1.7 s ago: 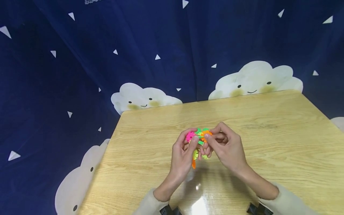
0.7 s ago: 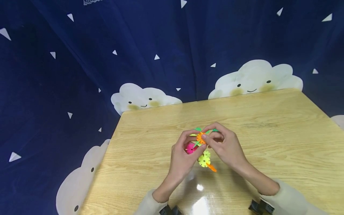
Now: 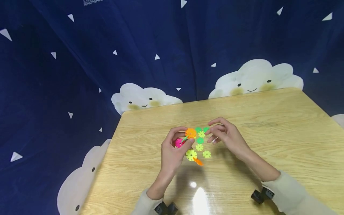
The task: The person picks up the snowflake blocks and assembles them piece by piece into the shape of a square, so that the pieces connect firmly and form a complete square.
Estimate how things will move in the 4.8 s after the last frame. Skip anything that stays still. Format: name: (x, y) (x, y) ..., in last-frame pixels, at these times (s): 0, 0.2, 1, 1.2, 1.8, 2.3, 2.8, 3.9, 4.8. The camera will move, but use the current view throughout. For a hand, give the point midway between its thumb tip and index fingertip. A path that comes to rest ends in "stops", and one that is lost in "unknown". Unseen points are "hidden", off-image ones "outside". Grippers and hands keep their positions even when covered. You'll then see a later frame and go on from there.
multicolored snowflake block assembly: (186, 147) (181, 146) (179, 145) (179, 146) (183, 147) (187, 148) (189, 148) (192, 150) (195, 158)
white snowflake block: (214, 140) (214, 140) (214, 140) (217, 140) (217, 143) (206, 131) (204, 133) (205, 135) (199, 138)
left hand: (193, 134) (187, 133) (188, 134) (188, 134) (193, 137) (197, 137) (200, 138) (203, 140) (199, 138)
right hand: (211, 126) (216, 125) (215, 141) (215, 141) (217, 143) (208, 131) (207, 132) (208, 135) (201, 139)

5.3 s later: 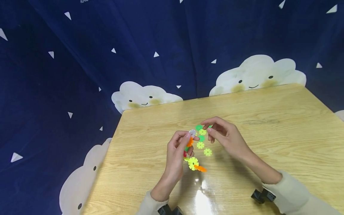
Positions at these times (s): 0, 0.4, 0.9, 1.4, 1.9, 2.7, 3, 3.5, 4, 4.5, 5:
multicolored snowflake block assembly: (189, 155) (187, 156) (186, 156) (185, 155) (186, 156) (189, 156) (190, 158) (192, 161) stops
white snowflake block: (192, 133) (190, 134) (190, 133) (189, 133) (189, 133) (193, 134) (196, 136) (199, 138) (198, 138) (199, 140) (200, 142)
yellow snowflake block: (208, 152) (208, 152) (208, 152) (208, 151) (210, 153) (210, 145) (208, 135) (205, 132) (204, 133) (200, 136) (201, 134)
left hand: (193, 135) (190, 134) (191, 134) (189, 134) (190, 134) (194, 135) (196, 136) (198, 138) stops
right hand: (205, 128) (206, 129) (206, 147) (206, 150) (208, 153) (209, 143) (209, 132) (206, 129) (204, 131) stops

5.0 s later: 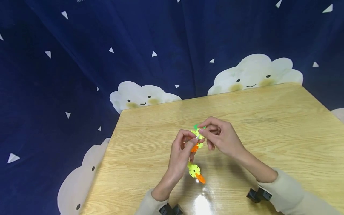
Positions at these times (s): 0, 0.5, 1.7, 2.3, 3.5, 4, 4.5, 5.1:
multicolored snowflake block assembly: (192, 160) (197, 160) (179, 155) (177, 155) (181, 155) (184, 155) (185, 156) (187, 157)
yellow snowflake block: (199, 133) (196, 134) (174, 131) (172, 131) (176, 130) (180, 130) (183, 131) (184, 132)
yellow snowflake block: (200, 145) (200, 145) (200, 145) (200, 145) (200, 146) (197, 131) (191, 130) (191, 133)
left hand: (197, 138) (198, 135) (177, 131) (175, 131) (179, 130) (183, 129) (186, 130) (187, 130)
right hand: (200, 131) (196, 130) (203, 134) (198, 142) (201, 145) (197, 132) (195, 129) (197, 134)

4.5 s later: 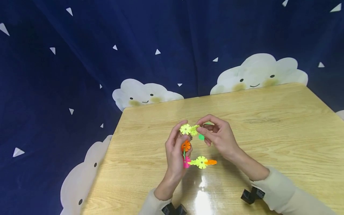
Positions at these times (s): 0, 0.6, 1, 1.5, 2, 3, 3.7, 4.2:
multicolored snowflake block assembly: (188, 155) (189, 156) (191, 156) (191, 156) (195, 159) (191, 159) stops
yellow snowflake block: (185, 129) (187, 130) (188, 131) (189, 131) (186, 135) (181, 135) stops
yellow snowflake block: (195, 128) (195, 131) (197, 132) (196, 131) (192, 132) (187, 134) stops
right hand: (198, 128) (200, 133) (201, 134) (201, 133) (196, 134) (216, 114) (217, 127) (218, 131)

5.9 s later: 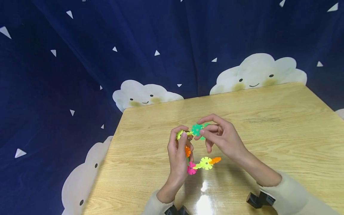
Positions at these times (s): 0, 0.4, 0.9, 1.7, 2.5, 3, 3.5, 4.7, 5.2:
multicolored snowflake block assembly: (191, 159) (191, 159) (193, 159) (195, 160) (197, 161) (197, 161) (195, 160) (180, 159) (180, 159)
yellow snowflake block: (180, 135) (180, 135) (182, 135) (182, 138) (185, 141) (184, 141) (181, 143) (165, 140) (165, 140)
yellow snowflake block: (188, 133) (189, 133) (189, 133) (189, 135) (192, 139) (194, 137) hidden (168, 136) (170, 134)
teal snowflake block: (197, 130) (198, 130) (198, 131) (196, 134) (198, 136) (201, 134) (196, 134) (176, 131) (176, 130)
left hand: (189, 130) (189, 130) (190, 130) (190, 134) (193, 139) (195, 137) (191, 135) (181, 130) (181, 130)
right hand: (200, 129) (201, 130) (201, 133) (200, 135) (203, 138) (205, 135) (200, 135) (202, 128) (203, 137)

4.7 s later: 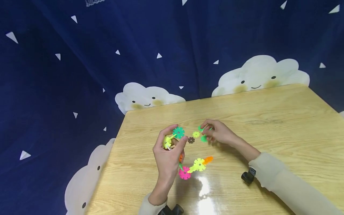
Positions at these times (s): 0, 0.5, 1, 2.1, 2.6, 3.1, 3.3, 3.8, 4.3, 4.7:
multicolored snowflake block assembly: (182, 161) (182, 160) (185, 160) (183, 159) (187, 159) (195, 151) (197, 150) (201, 147) (200, 147) (198, 148)
white snowflake block: (172, 148) (170, 148) (172, 148) (171, 147) (176, 146) (186, 137) (189, 135) (194, 132) (195, 131) (191, 134)
yellow snowflake block: (167, 142) (168, 141) (170, 142) (169, 141) (174, 139) (185, 130) (188, 128) (194, 125) (195, 125) (191, 126)
yellow snowflake block: (171, 137) (173, 136) (176, 136) (175, 136) (180, 135) (192, 127) (195, 125) (201, 123) (202, 122) (198, 124)
teal snowflake block: (178, 133) (179, 132) (182, 132) (180, 132) (186, 131) (199, 125) (202, 123) (209, 121) (210, 121) (206, 123)
green snowflake block: (204, 139) (205, 138) (211, 139) (199, 124) (196, 125) (208, 118) (211, 117) (218, 118) (219, 118) (213, 119)
left hand: (184, 132) (183, 132) (185, 132) (184, 132) (190, 131) (202, 125) (206, 123) (212, 122) (213, 122) (208, 123)
right hand: (204, 130) (206, 139) (210, 141) (200, 124) (198, 125) (210, 119) (213, 118) (219, 117) (221, 118) (214, 119)

